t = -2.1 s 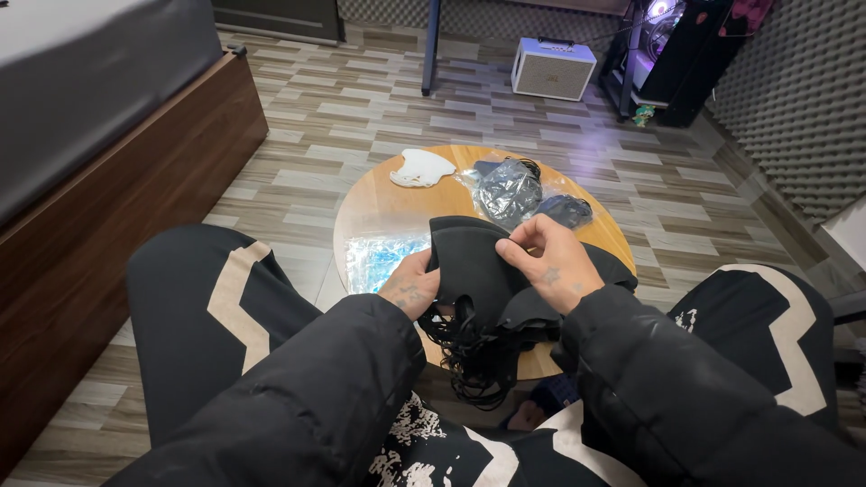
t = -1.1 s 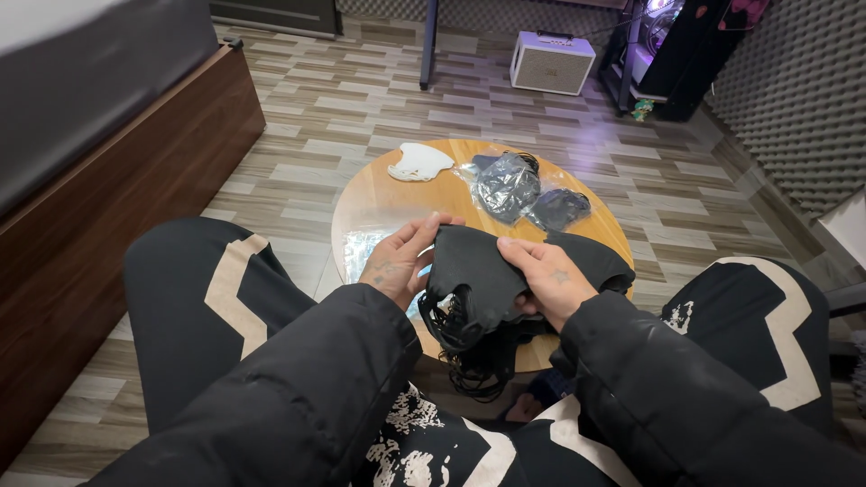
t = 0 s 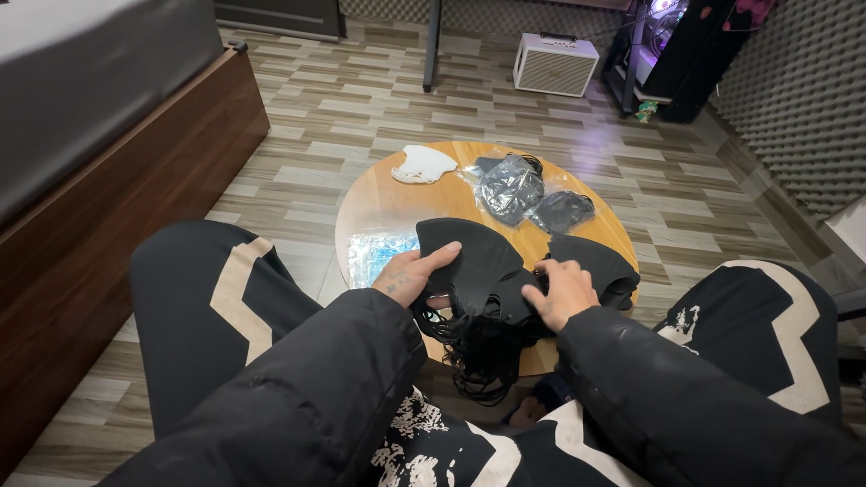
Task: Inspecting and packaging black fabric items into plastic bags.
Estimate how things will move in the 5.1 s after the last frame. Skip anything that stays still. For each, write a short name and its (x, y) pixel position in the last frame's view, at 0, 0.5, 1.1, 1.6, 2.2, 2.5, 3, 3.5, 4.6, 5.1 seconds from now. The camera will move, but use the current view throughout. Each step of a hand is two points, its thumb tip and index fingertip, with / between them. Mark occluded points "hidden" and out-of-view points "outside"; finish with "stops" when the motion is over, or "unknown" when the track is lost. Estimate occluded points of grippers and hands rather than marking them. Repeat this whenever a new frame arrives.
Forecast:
black face mask: (517, 298) (522, 303) (557, 277) (476, 270) hidden hidden hidden hidden hidden hidden
left hand: (462, 247)/(457, 263) (462, 249)/(460, 266) (449, 238)/(443, 251) (474, 252)/(466, 262) (472, 229)/(470, 256) (482, 243)/(477, 258) (445, 219)/(460, 219) (472, 258)/(463, 270) (455, 248)/(444, 259) (455, 247)/(444, 257)
right hand: (527, 289)/(538, 268) (530, 293)/(545, 281) (578, 254)/(574, 254) (496, 249)/(503, 240) (497, 245)/(509, 238) (496, 243)/(496, 250) (494, 246)/(486, 266) (511, 235)/(506, 253) (538, 283)/(543, 276) (546, 276)/(550, 271)

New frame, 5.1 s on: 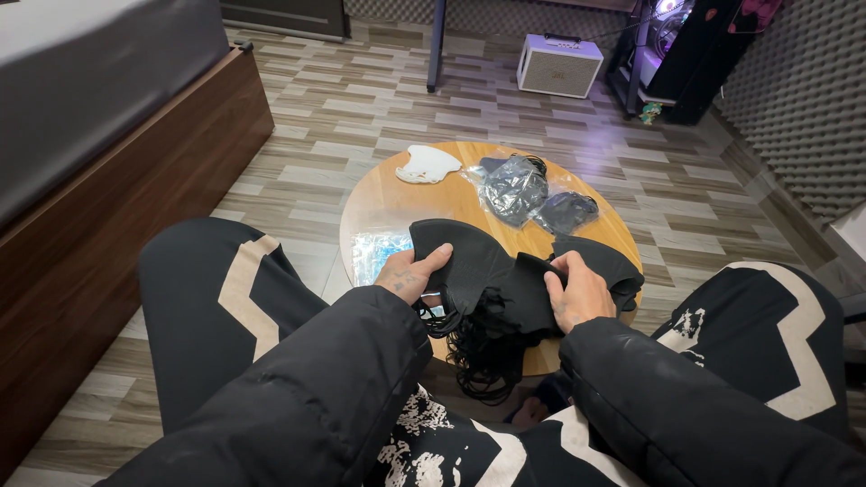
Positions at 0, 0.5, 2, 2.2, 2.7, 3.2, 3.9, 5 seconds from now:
stack of black face masks: (464, 260) (464, 259) (484, 273) (485, 273) (492, 279) (494, 271) (454, 252) (445, 243)
black face mask: hidden hidden hidden hidden hidden hidden (512, 295) (566, 275)
left hand: (458, 246)/(447, 255) (457, 245)/(447, 256) (462, 225)/(476, 254) (472, 240)/(476, 256) (452, 220)/(463, 220) (476, 239)/(477, 255) (449, 243)/(440, 252) (445, 235)/(432, 245)
right hand: (549, 275)/(553, 270) (549, 276)/(552, 273) (488, 237)/(497, 229) (489, 236)/(497, 226) (506, 243)/(499, 252) (500, 228)/(493, 239) (528, 304)/(540, 277) (575, 257)/(574, 253)

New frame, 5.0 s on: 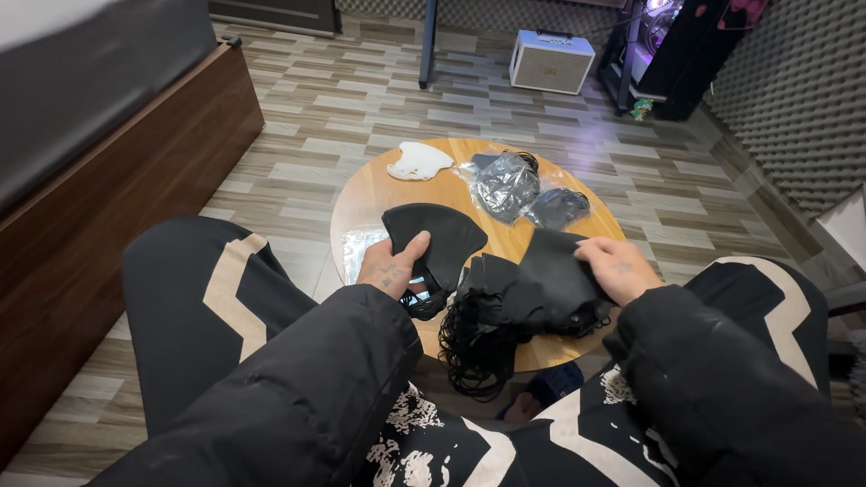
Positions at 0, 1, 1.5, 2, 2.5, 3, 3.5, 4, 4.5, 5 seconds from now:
stack of black face masks: (438, 239) (480, 266) (485, 272) (482, 272) (484, 270) (468, 255) (456, 251) (455, 249) (450, 248) (449, 229)
black face mask: hidden hidden hidden hidden hidden hidden (508, 288) (523, 277) (538, 267) (467, 277)
left hand: (438, 231)/(425, 242) (461, 227)/(460, 250) (485, 237)/(479, 248) (445, 218)/(458, 219) (445, 207)/(451, 223) (459, 254)/(450, 261) (451, 250)/(442, 254) (450, 250)/(442, 252) (448, 246)/(439, 251) (455, 249)/(449, 251)
right hand: (567, 252)/(567, 248) (492, 232)/(509, 233) (496, 239)/(495, 252) (496, 246)/(487, 262) (498, 238)/(491, 254) (521, 253)/(525, 253) (511, 305)/(536, 261) (533, 274)/(545, 258) (562, 247)/(562, 240) (484, 253)/(484, 237)

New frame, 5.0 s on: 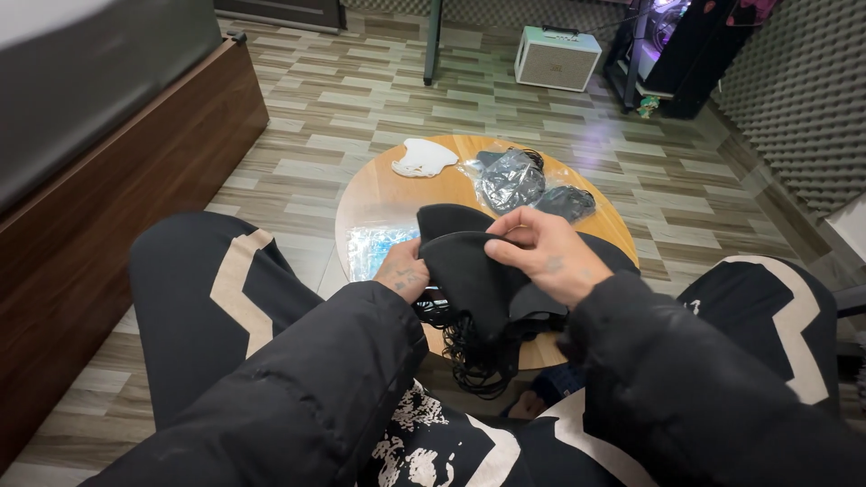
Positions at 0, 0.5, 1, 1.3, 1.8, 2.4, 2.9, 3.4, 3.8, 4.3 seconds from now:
stack of black face masks: (453, 226) (474, 258) (485, 269) (491, 264) (485, 268) (456, 245) (459, 246) (452, 240) (463, 254) (479, 259)
black face mask: (471, 275) (477, 258) hidden hidden hidden hidden hidden hidden hidden hidden
black face mask: hidden hidden hidden hidden hidden (512, 284) (527, 276) (557, 254) (477, 261) (482, 259)
left hand: (459, 246)/(453, 249) (475, 256)/(469, 261) (477, 243)/(476, 262) (458, 209)/(462, 242) (452, 208)/(465, 224) (446, 240)/(439, 254) (447, 243)/(440, 255) (445, 237)/(438, 251) (469, 243)/(463, 255) (472, 258)/(471, 266)
right hand: (489, 250)/(489, 235) (499, 229)/(509, 227) (497, 235)/(507, 232) (505, 238)/(499, 254) (499, 238)/(492, 249) (517, 295)/(533, 271) (517, 304)/(548, 263) (572, 239)/(571, 236) (497, 242)/(499, 230) (502, 234)/(514, 230)

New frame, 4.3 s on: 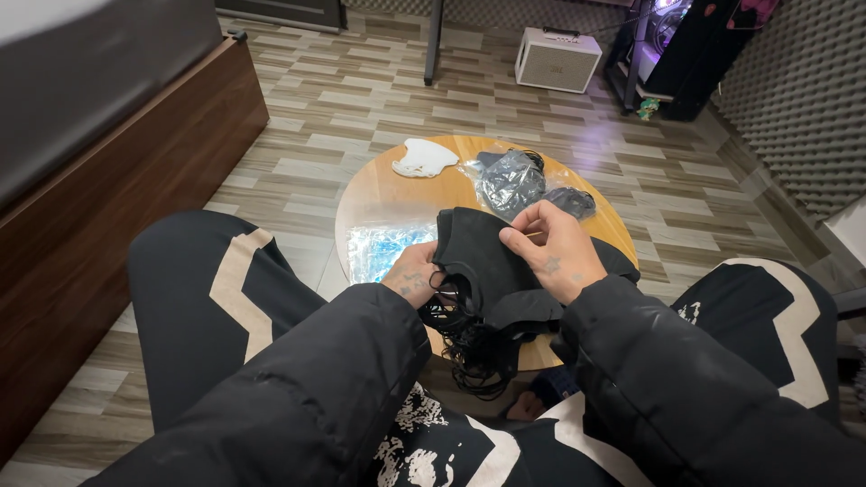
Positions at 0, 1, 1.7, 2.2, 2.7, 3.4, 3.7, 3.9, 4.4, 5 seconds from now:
stack of black face masks: (479, 260) (488, 266) (487, 265) (479, 268) (448, 246) (448, 249) (450, 250) (443, 243) (462, 258) (484, 267)
black face mask: hidden hidden hidden hidden (504, 293) (506, 293) (525, 277) (552, 254) (472, 264) hidden
left hand: (472, 259)/(471, 266) (488, 246)/(486, 261) (449, 218)/(460, 230) (479, 250)/(467, 263) (444, 235)/(432, 247) (451, 237)/(435, 245) (448, 236)/(433, 245) (445, 233)/(430, 242) (472, 245)/(465, 252) (500, 232)/(487, 243)
right hand: (503, 234)/(514, 231) (504, 234)/(500, 242) (500, 237)/(494, 249) (517, 237)/(511, 250) (518, 306)/(536, 281) (531, 295)/(543, 284) (556, 263)/(560, 261) (583, 244)/(582, 239) (495, 245)/(505, 239) (498, 235)/(498, 240)

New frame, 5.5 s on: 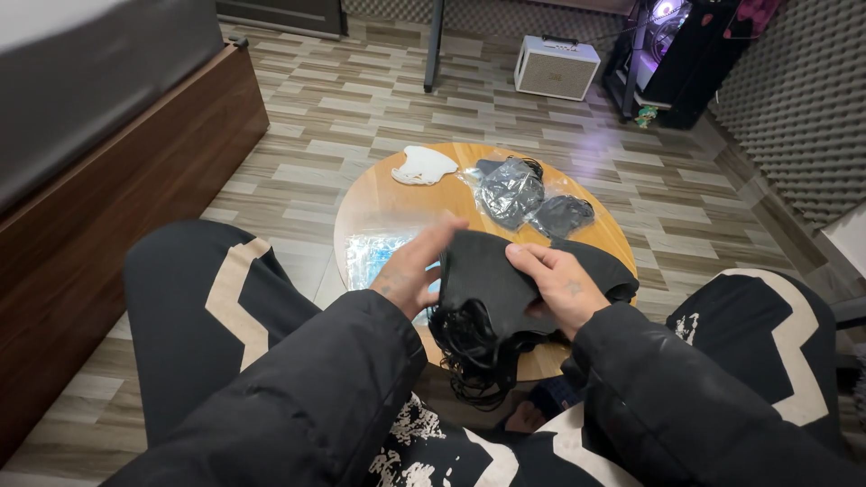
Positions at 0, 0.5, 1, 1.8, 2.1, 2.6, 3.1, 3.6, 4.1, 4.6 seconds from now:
stack of black face masks: (487, 280) (510, 254) (533, 260) (530, 264) (529, 250) (518, 265) (593, 180) (526, 253) (509, 274) (528, 244)
clear plastic bag: (375, 258) (375, 258) (375, 258) (425, 202) (552, 126) (558, 161) (552, 198) (558, 224) (550, 231) (544, 219)
left hand: (457, 230)/(465, 227) (469, 236)/(457, 236) (391, 275)/(335, 268) (398, 221)/(384, 200) (454, 202)/(454, 168) (471, 189)/(467, 198) (492, 212)/(483, 205) (513, 245)/(505, 231) (527, 238)/(529, 205) (493, 240)/(483, 235)
right hand: (503, 252)/(498, 259) (515, 239)/(518, 247) (542, 238)/(564, 247) (545, 247)/(546, 261) (544, 235)/(535, 251) (529, 260)/(522, 254) (609, 174)/(605, 163) (530, 240)/(529, 232) (528, 254)/(521, 252) (561, 241)/(553, 242)

